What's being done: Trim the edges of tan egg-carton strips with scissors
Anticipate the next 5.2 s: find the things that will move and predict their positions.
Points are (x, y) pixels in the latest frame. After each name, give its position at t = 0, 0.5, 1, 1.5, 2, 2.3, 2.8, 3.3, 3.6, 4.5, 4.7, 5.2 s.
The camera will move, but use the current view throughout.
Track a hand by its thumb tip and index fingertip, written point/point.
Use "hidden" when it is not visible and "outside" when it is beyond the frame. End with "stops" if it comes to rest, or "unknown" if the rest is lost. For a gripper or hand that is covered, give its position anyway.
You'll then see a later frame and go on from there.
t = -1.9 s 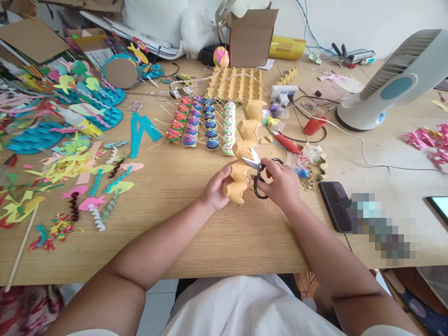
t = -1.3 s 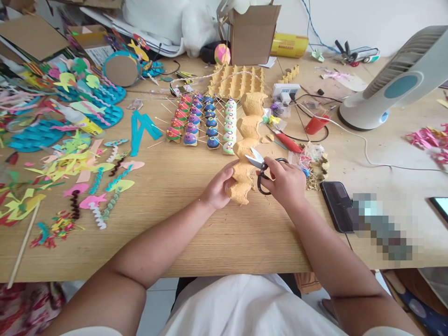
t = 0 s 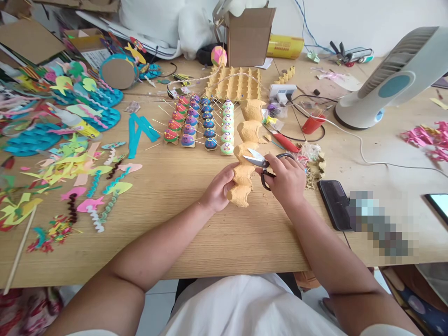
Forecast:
tan egg-carton strip: (247, 151) (246, 150) (235, 142) (215, 136) (210, 132) (207, 131) (207, 131) (205, 127) (199, 125) stops
black-handled scissors: (265, 165) (269, 161) (268, 166) (254, 179) (254, 176) (254, 175) (255, 173) (266, 167) (256, 173) stops
left hand: (233, 170)/(240, 164) (231, 166)/(238, 162) (229, 162)/(233, 149) (223, 154)/(228, 145) (220, 155)/(226, 144) (220, 155)/(222, 142) (219, 155)/(221, 143) (222, 159)/(217, 142) (224, 160)/(216, 143) stops
right hand: (260, 167)/(264, 158) (262, 164)/(268, 160) (253, 171)/(259, 162) (250, 188)/(251, 176) (251, 184)/(253, 174) (254, 183)/(254, 173) (258, 180)/(256, 172) (257, 171)/(261, 169) (251, 177)/(254, 172) stops

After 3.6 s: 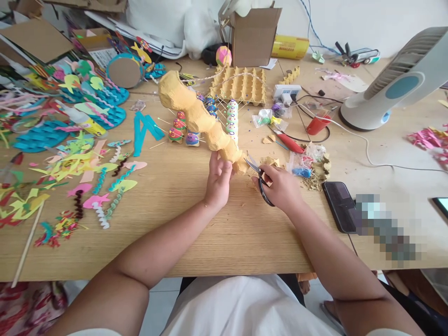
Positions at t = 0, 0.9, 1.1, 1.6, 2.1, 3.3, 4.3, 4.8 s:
tan egg-carton strip: (204, 124) (203, 126) (203, 126) (203, 124) (200, 126) (243, 144) (251, 154) (253, 156)
black-handled scissors: (260, 173) (259, 173) (259, 172) (261, 173) (258, 173) (267, 166) (263, 172) (264, 174)
left hand: (229, 159)/(220, 142) (230, 161)/(218, 147) (229, 161)/(219, 147) (230, 161)/(218, 144) (228, 162)/(218, 147) (231, 162)/(240, 158) (231, 157)/(243, 164) (232, 158)/(241, 166)
right hand: (255, 177)/(258, 172) (253, 176)/(258, 173) (253, 176)/(260, 176) (253, 177)/(258, 174) (251, 177)/(257, 174) (256, 174)/(262, 164) (264, 175)/(258, 168) (269, 175)/(261, 170)

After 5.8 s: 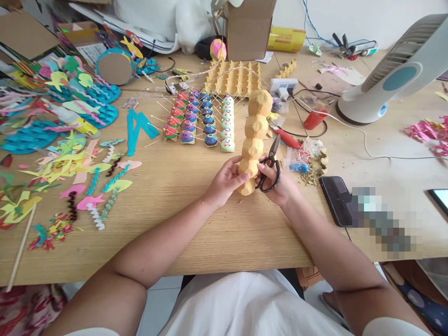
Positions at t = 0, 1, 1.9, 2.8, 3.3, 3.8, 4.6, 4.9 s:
tan egg-carton strip: (253, 146) (258, 145) (258, 145) (268, 139) (272, 137) (267, 146) (250, 139) (207, 143)
black-handled scissors: (271, 162) (273, 161) (272, 161) (281, 158) (284, 157) (280, 163) (278, 157) (273, 161)
left hand: (249, 173)/(246, 157) (244, 168)/(245, 172) (244, 165)/(241, 171) (250, 174)/(249, 180) (248, 169)/(251, 175) (252, 176)/(251, 174) (258, 187)/(257, 167) (240, 165)/(237, 156)
right hand: (258, 163)/(262, 159) (262, 165)/(263, 161) (262, 166)/(266, 163) (270, 157)/(272, 155) (273, 154)/(276, 152) (270, 153)/(274, 155) (262, 159)/(268, 154) (260, 164)/(264, 161)

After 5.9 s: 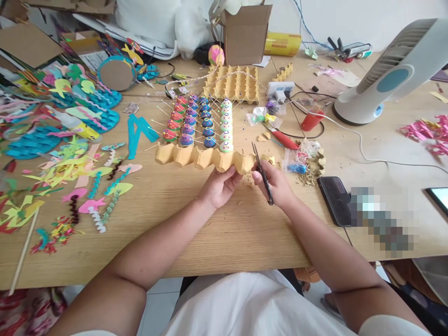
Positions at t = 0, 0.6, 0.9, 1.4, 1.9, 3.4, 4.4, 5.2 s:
tan egg-carton strip: (203, 158) (203, 157) (203, 157) (204, 153) (205, 149) (245, 148) (242, 158) (243, 157)
black-handled scissors: (261, 170) (261, 170) (261, 170) (265, 167) (263, 173) (270, 162) (261, 168) (261, 167)
left hand: (236, 166)/(231, 150) (236, 165)/(231, 151) (235, 165)/(230, 151) (235, 165)/(231, 153) (232, 166)/(230, 154) (242, 173)/(250, 163) (226, 155)/(244, 170) (226, 156)/(248, 168)
right hand: (249, 175)/(254, 175) (252, 172)/(253, 176) (251, 173)/(256, 178) (259, 169)/(258, 175) (260, 178)/(257, 181) (252, 172)/(260, 161) (252, 173)/(257, 162) (256, 170)/(258, 161)

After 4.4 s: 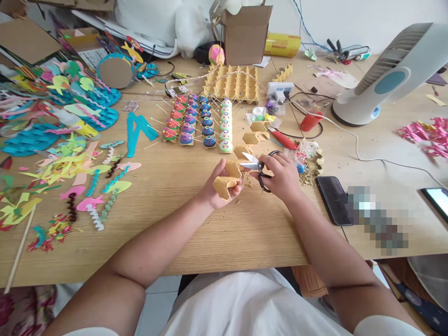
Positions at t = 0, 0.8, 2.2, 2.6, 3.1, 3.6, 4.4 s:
black-handled scissors: (260, 167) (260, 166) (260, 166) (260, 166) (270, 163) (260, 169) (259, 170)
left hand: (226, 154)/(244, 169) (225, 154)/(248, 167) (224, 154)/(246, 165) (224, 154)/(247, 164) (234, 159)/(246, 163) (233, 164)/(243, 165) (235, 165)/(245, 167)
right hand: (251, 172)/(256, 161) (255, 169)/(257, 160) (258, 168)/(260, 159) (259, 167)/(259, 161) (255, 164)/(262, 166) (252, 174)/(254, 170) (245, 175)/(252, 172)

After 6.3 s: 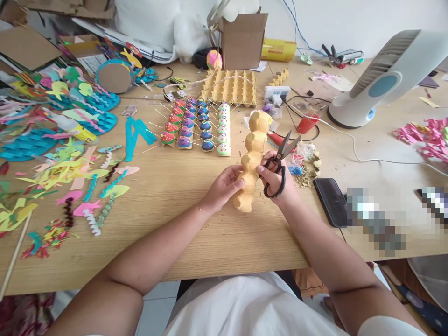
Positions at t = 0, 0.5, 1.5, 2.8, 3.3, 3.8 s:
tan egg-carton strip: (252, 161) (238, 166) (231, 172) (228, 171) (228, 171) (232, 169)
black-handled scissors: (278, 161) (266, 167) (257, 170) (257, 169) (258, 170) (268, 164)
left hand: (244, 180)/(245, 168) (231, 165)/(239, 160) (221, 156)/(236, 170) (219, 154)/(237, 170) (218, 152)/(235, 168) (222, 155)/(238, 168)
right hand: (256, 167)/(266, 160) (249, 171)/(255, 167) (252, 171)/(254, 166) (253, 171)/(253, 166) (255, 171)/(254, 166) (256, 166)/(263, 163)

